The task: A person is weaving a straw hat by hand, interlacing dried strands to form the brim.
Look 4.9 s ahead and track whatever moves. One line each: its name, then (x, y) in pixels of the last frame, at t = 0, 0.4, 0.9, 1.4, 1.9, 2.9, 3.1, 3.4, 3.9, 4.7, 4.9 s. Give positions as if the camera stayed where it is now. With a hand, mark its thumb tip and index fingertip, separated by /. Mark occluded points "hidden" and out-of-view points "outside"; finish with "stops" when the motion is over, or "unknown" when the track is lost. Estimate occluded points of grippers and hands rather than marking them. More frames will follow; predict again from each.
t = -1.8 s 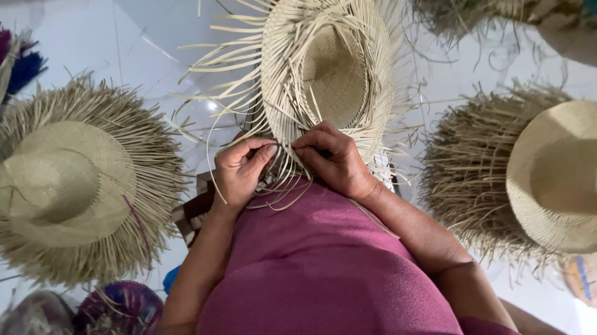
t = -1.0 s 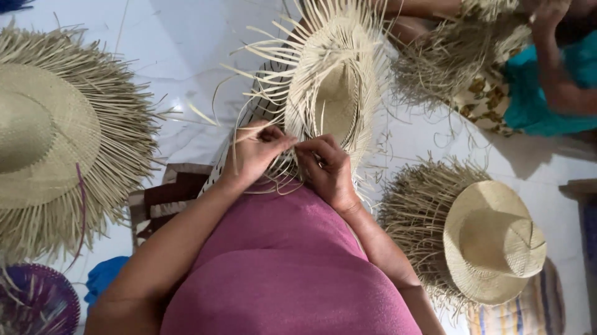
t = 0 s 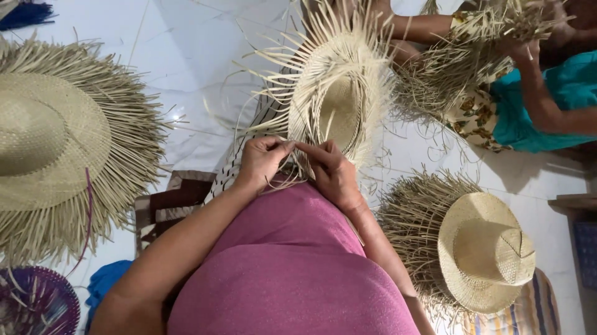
partly woven straw hat: (336, 104) (343, 103) (347, 89) (356, 101) (355, 99) (350, 103) (350, 110) (345, 119) (353, 128) (344, 125) (344, 123)
left hand: (295, 141)/(293, 151) (295, 146)/(295, 148) (285, 142)/(284, 134) (267, 151)/(277, 142) (280, 155)/(281, 152) (283, 169)/(292, 146) (262, 233)/(289, 203) (262, 127)/(287, 134) (270, 151)/(285, 153) (263, 139)/(260, 137) (261, 139)/(259, 134)
right hand: (311, 160)/(297, 147) (342, 183)/(330, 167) (321, 176)/(305, 171) (305, 174)/(293, 161) (305, 175)/(294, 163) (302, 169)/(297, 163) (297, 165)/(297, 160) (291, 163)/(288, 151) (289, 161)/(285, 149) (286, 161)/(280, 149) (287, 159)/(281, 147)

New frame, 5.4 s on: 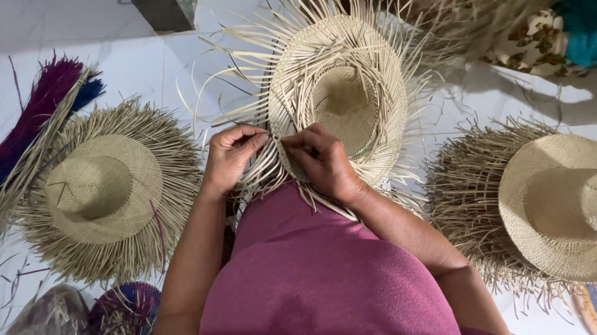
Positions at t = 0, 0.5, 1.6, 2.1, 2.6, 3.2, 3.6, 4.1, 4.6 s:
partly woven straw hat: (338, 100) (339, 100) (339, 101) (341, 105) (339, 102) (340, 105) (345, 110) (346, 114) (341, 105)
left hand: (266, 138)/(265, 133) (270, 139)/(268, 133) (276, 135)/(265, 132) (265, 144)/(263, 148) (284, 152)/(282, 148) (284, 154)/(282, 147) (283, 144)/(285, 146) (287, 141)/(288, 145) (298, 157)/(294, 152)
right hand: (291, 152)/(283, 142) (294, 150)/(284, 141) (291, 153)/(280, 144) (318, 163)/(288, 146) (357, 186)/(335, 169) (377, 205)/(354, 186) (373, 209)/(351, 193) (367, 207)/(346, 197) (405, 165)/(408, 141)

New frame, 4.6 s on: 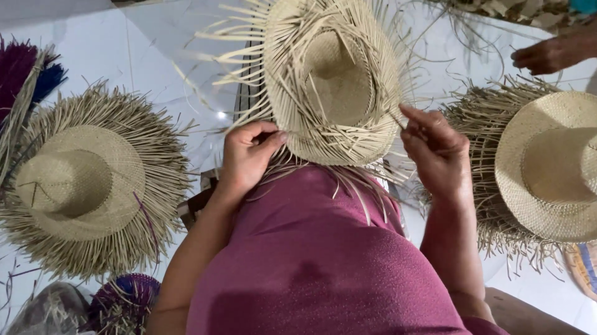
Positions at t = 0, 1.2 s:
left hand: (288, 138)/(283, 132) (254, 141)/(258, 123)
right hand: (404, 138)/(408, 112) (304, 154)/(287, 144)

